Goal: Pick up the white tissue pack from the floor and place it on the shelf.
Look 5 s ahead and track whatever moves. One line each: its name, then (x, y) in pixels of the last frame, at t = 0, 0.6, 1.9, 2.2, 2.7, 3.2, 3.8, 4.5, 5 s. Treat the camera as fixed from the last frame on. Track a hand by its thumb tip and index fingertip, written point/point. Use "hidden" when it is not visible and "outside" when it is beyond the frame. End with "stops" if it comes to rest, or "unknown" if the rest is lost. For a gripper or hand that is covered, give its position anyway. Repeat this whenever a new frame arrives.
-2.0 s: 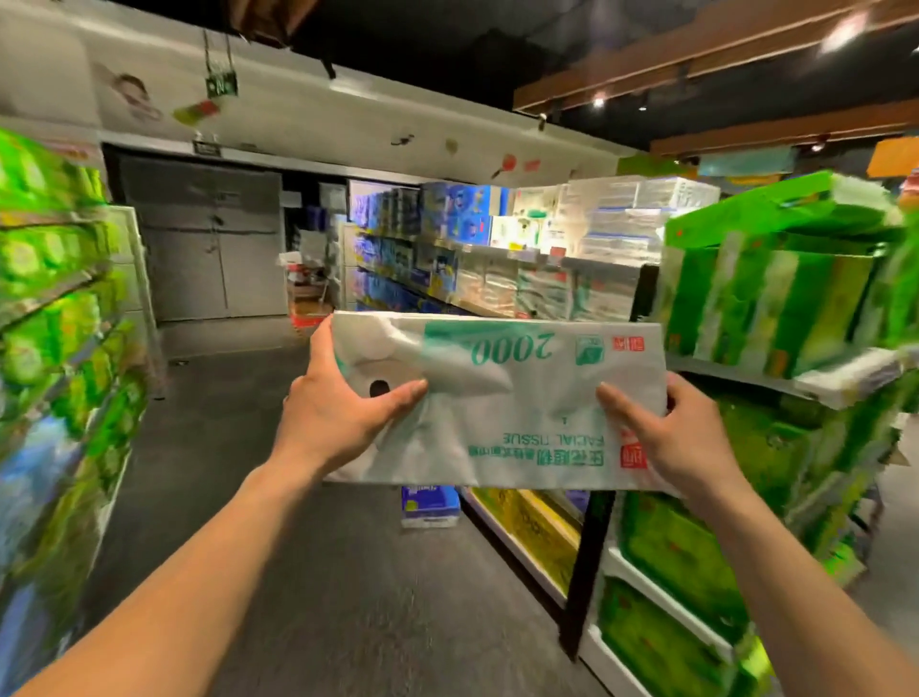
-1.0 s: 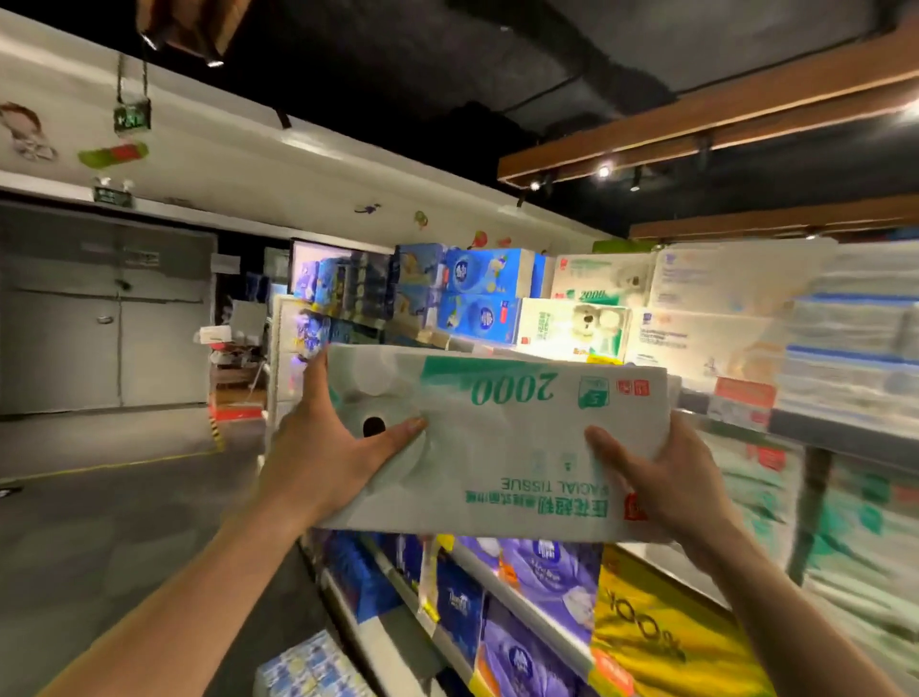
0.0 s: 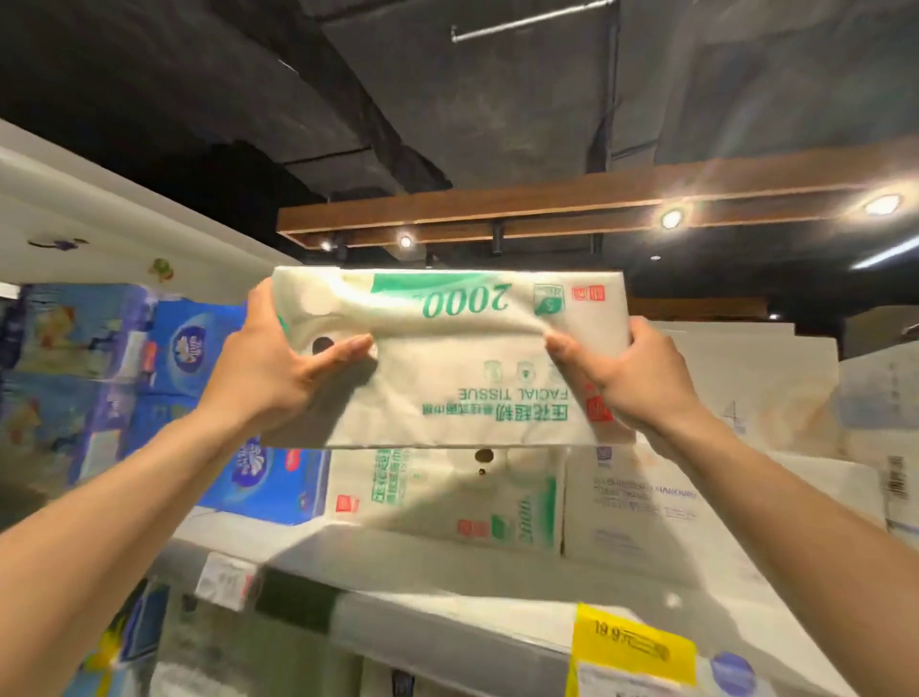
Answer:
white koala facial tissue pack: (448, 356) (443, 361) (307, 385) (307, 385) hidden hidden hidden hidden hidden
left hand: (367, 340)/(300, 294) (405, 372)/(365, 313) outside/(478, 580) unknown
right hand: (543, 336)/(587, 335) (516, 354)/(547, 347) outside/(628, 658) unknown

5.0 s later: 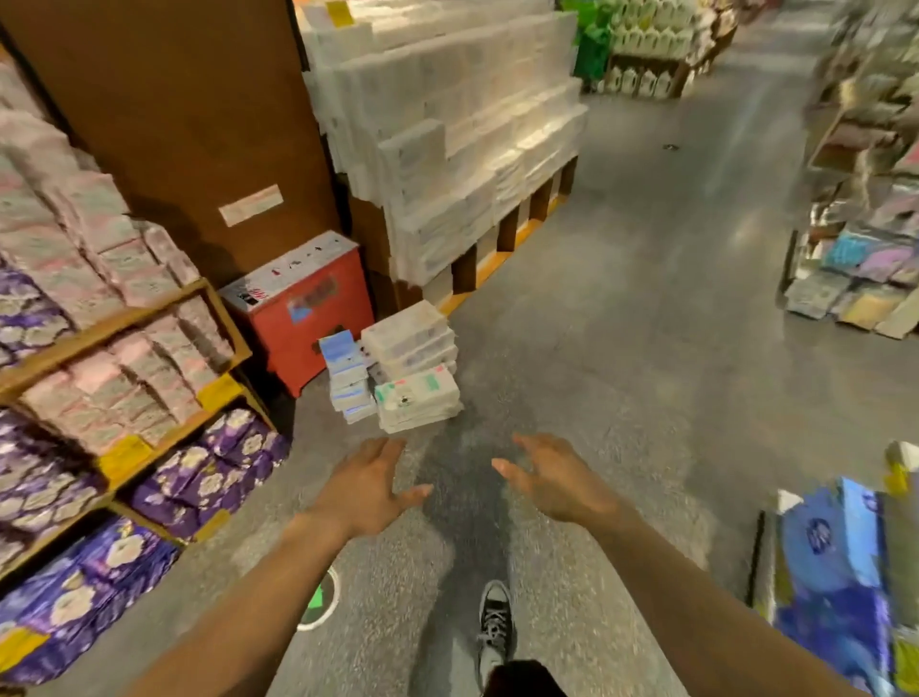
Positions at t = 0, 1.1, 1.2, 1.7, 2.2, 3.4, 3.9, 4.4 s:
white koala facial tissue pack: (416, 394) (416, 394) (416, 394) (419, 394) (421, 400) (331, 188) (230, 195) outside
left hand: (432, 483)/(402, 434) (401, 315)/(382, 318) (400, 325)/(382, 328) (396, 382)/(378, 373) (399, 391)/(368, 385) (274, 169)/(249, 179) (149, 183)/(125, 202) unknown
right hand: (496, 460)/(517, 433) (428, 292)/(443, 306) (430, 317)/(442, 318) (431, 365)/(442, 361) (429, 376)/(433, 376) (363, 128)/(362, 137) (261, 95)/(246, 119) outside

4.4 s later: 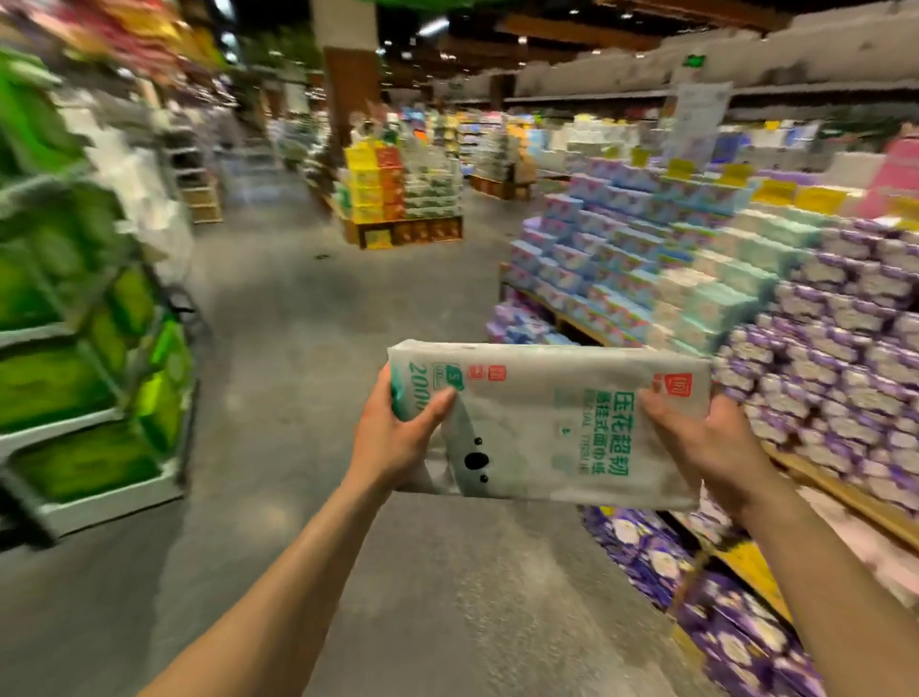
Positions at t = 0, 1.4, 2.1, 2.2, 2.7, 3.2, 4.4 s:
white koala facial tissue pack: (546, 424) outside outside outside outside outside outside
left hand: (452, 395)/(426, 370) outside outside outside outside outside outside
right hand: (641, 396)/(639, 397) outside outside outside outside outside outside

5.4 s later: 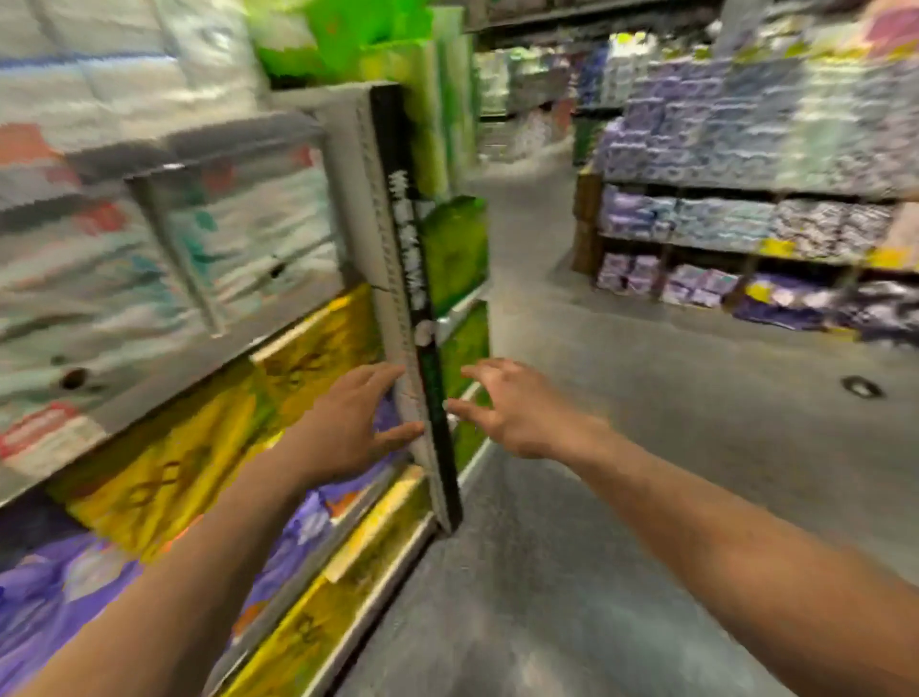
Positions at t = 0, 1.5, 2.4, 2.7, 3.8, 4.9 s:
left hand: (431, 423)/(404, 372) outside outside outside outside outside
right hand: (438, 403)/(463, 370) outside outside outside outside outside

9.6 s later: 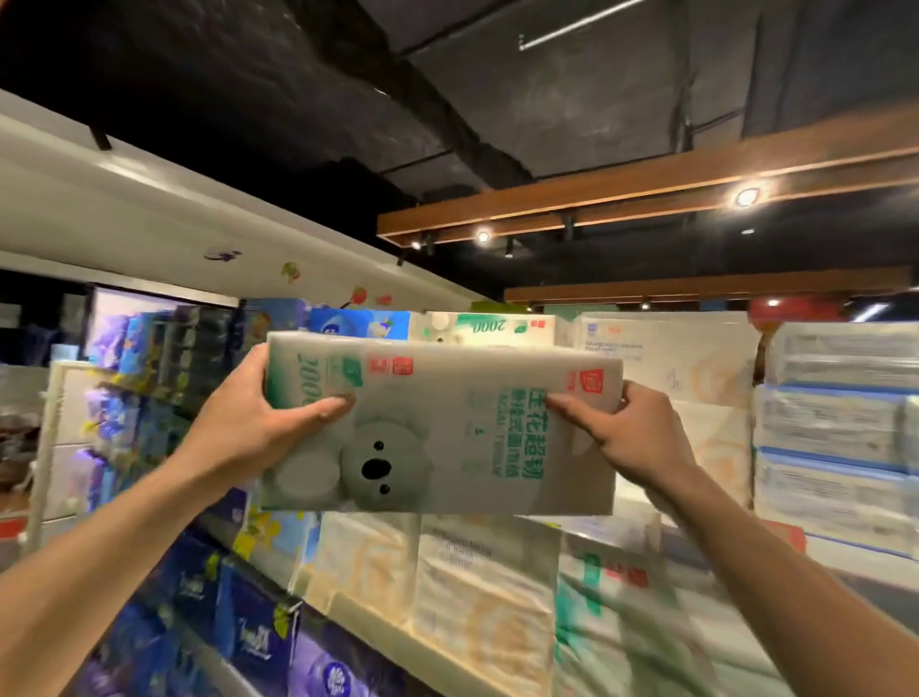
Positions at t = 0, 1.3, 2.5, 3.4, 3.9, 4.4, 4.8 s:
white koala facial tissue pack: (441, 425) (471, 344) hidden hidden hidden hidden hidden
left hand: (357, 409)/(317, 369) (424, 341)/(403, 311) unknown
right hand: (546, 399)/(566, 399) (506, 342)/(528, 330) unknown

